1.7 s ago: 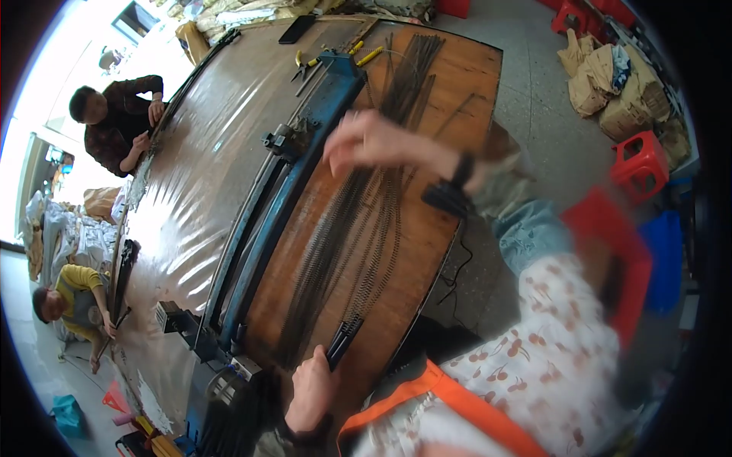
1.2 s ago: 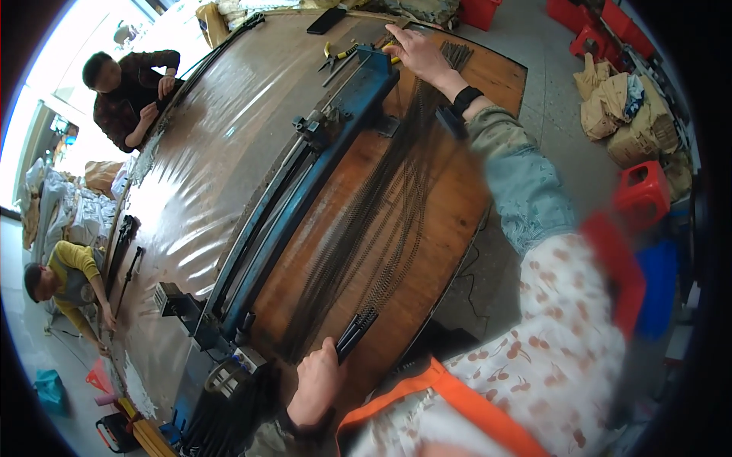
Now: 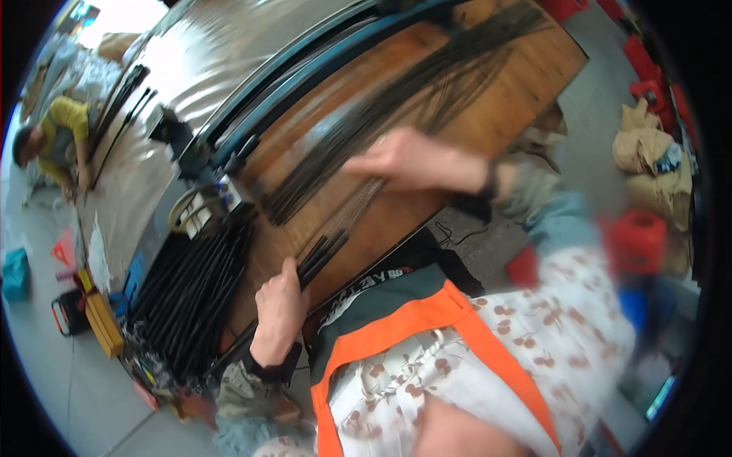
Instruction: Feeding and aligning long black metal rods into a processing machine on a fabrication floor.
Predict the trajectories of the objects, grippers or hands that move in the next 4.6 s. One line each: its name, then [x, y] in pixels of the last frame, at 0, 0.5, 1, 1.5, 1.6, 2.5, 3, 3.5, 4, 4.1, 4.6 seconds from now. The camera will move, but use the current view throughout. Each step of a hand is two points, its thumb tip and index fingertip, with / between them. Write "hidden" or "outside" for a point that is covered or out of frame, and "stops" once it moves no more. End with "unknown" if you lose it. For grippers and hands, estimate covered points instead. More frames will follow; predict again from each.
bundle of black rods with springs: [309, 267] [304, 279] [278, 303] stops
black rod with spring: hidden hidden [234, 288] [233, 282] [241, 278] [237, 289] [215, 164] [211, 127] [145, 198] [138, 212] [159, 221]
left hand: [301, 291]/[291, 276] [322, 275]/[300, 271] [235, 292]/[223, 289] [232, 292]/[226, 285] [246, 288]/[238, 276] [258, 267]/[260, 269] [194, 187]/[212, 139] [198, 150]/[205, 135] [140, 214]/[143, 183] [133, 228]/[135, 199] [153, 239]/[151, 209]
right hand: [379, 181]/[358, 168] [402, 204]/[394, 175] [378, 174]/[364, 173] [311, 238]/[309, 227] [289, 239]/[288, 230] [291, 223]/[262, 229] [322, 122]/[303, 81] [335, 76]/[329, 60] [260, 118]/[260, 109] [268, 126]/[267, 127] [248, 149]/[216, 137]

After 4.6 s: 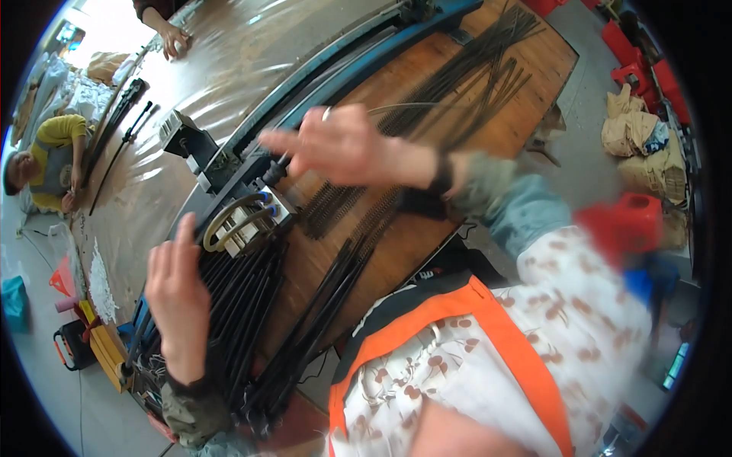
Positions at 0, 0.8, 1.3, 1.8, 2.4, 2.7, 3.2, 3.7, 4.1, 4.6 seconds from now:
black rod with spring: [194, 234] [115, 338] [128, 292] [180, 213] [173, 221] [173, 206] [178, 204] hidden hidden hidden
left hand: [181, 258]/[181, 222] [121, 339]/[110, 330] [133, 290]/[126, 277] [196, 193]/[191, 198] [195, 190]/[195, 193] [188, 190]/[185, 199] [186, 193]/[184, 202] [255, 292]/[244, 286] [326, 319]/[315, 320] [280, 291]/[276, 281]
right hand: [294, 152]/[265, 138] [191, 177]/[192, 167] [352, 33]/[348, 35] [404, 14]/[406, 10] [399, 29]/[384, 19] [363, 122]/[345, 107] [315, 152]/[299, 147] [389, 253]/[377, 254] [381, 257]/[374, 252] [365, 201]/[368, 193]

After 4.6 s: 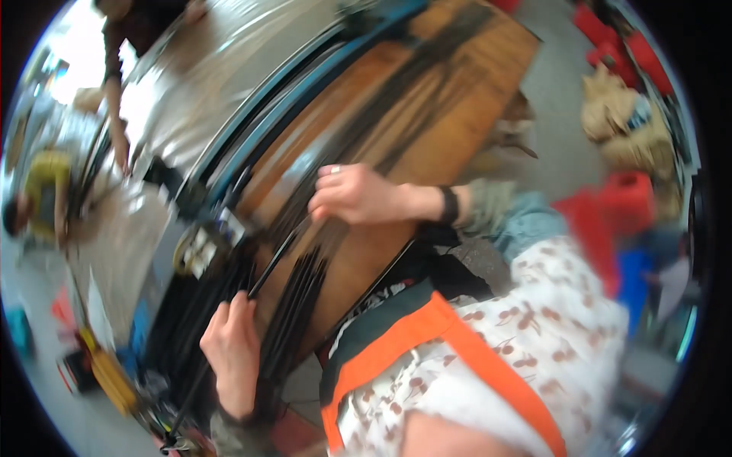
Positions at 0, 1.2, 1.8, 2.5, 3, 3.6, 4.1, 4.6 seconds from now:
black rod with spring: [242, 304] [94, 297] [125, 318] [168, 227] [170, 226] [171, 230] [119, 249] [125, 226]
black machine lever: [240, 186] [240, 186] [240, 186] [240, 186] [240, 186] [240, 196] [233, 202] [233, 202]
left hand: [248, 306]/[243, 296] [76, 320]/[67, 311] [108, 338]/[98, 327] [158, 227]/[157, 230] [162, 223]/[155, 228] [161, 224]/[159, 232] [126, 252]/[123, 251] [216, 303]/[212, 289]
right hand: [320, 213]/[322, 205] [130, 206]/[132, 202] [163, 194]/[160, 189] [347, 30]/[347, 26] [336, 43]/[324, 35] [274, 175]/[251, 172] [316, 245]/[292, 223] [289, 248]/[287, 242]

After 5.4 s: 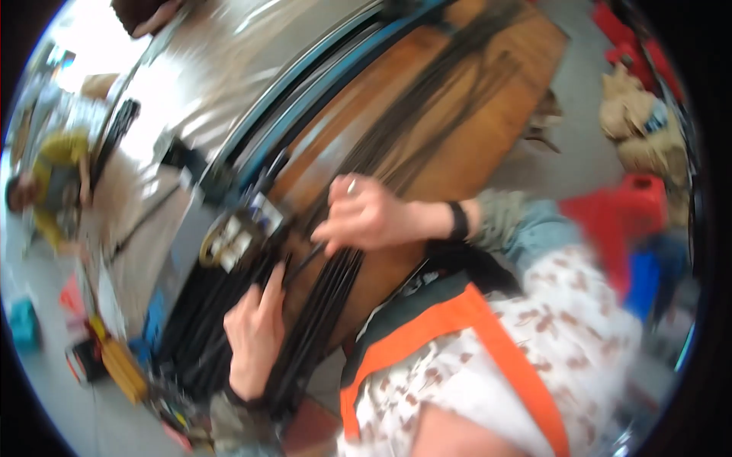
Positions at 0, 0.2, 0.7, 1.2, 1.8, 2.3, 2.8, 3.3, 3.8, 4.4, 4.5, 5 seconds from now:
black rod with spring: [274, 291] [259, 278] [237, 144] [176, 186] [91, 299] [141, 337] [155, 290] [185, 226] [188, 225] [190, 226] [182, 205] [156, 213]
left hand: [277, 295]/[279, 266] [271, 280]/[268, 255] [237, 143]/[257, 100] [182, 190]/[194, 149] [96, 305]/[87, 294] [139, 352]/[124, 342] [157, 291]/[149, 280] [195, 205]/[194, 210] [195, 209]/[193, 217] [190, 214]/[187, 222] [185, 205]/[182, 210] [323, 325]/[310, 327]
right hand: [328, 249]/[320, 234] [331, 247]/[308, 231] [369, 60]/[365, 22] [323, 113]/[303, 75] [307, 92]/[300, 86] [180, 202]/[185, 188] [349, 20]/[349, 19] [377, 11]/[380, 7] [363, 69]/[345, 62] [312, 163]/[301, 159] [302, 156]/[293, 142] [380, 251]/[361, 254]

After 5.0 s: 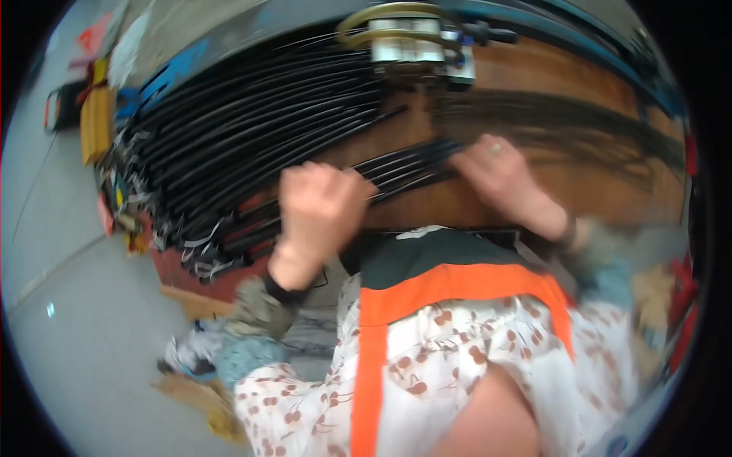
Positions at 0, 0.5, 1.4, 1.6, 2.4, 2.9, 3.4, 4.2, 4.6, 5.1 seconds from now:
black rod with spring: hidden [431, 151] outside hidden [117, 62] outside outside outside outside outside
black machine lever: [498, 35] [498, 35] [498, 35] [498, 35] [498, 35] [498, 35] [498, 35] [510, 39] [520, 33] [520, 33]
left hand: [366, 191]/[354, 183] [374, 160]/[394, 124] outside unknown
right hand: [475, 173]/[461, 160] [527, 105]/[540, 98] [584, 59]/[603, 42] [567, 25]/[566, 19] outside [639, 50]/[638, 48] [636, 53]/[637, 47] [516, 58]/[511, 43] [476, 187]/[483, 182] [533, 117]/[518, 99]

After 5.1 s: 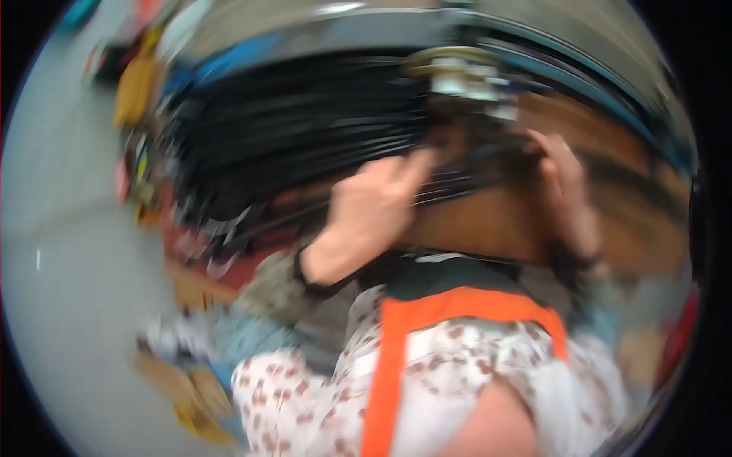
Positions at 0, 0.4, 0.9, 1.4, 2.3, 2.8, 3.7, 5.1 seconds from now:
black rod with spring: [395, 181] [464, 77] outside [175, 65] [357, 25] [360, 24] outside outside
left hand: [405, 180]/[420, 159] [462, 82]/[509, 66] outside [179, 64]/[175, 53] [413, 15]/[400, 16] [419, 18]/[406, 16] outside outside
right hand: [537, 156]/[528, 143] [578, 150]/[590, 136] [587, 87]/[587, 77] outside [643, 101]/[643, 99] [633, 102]/[630, 82] [542, 119]/[556, 113] [595, 106]/[600, 86]

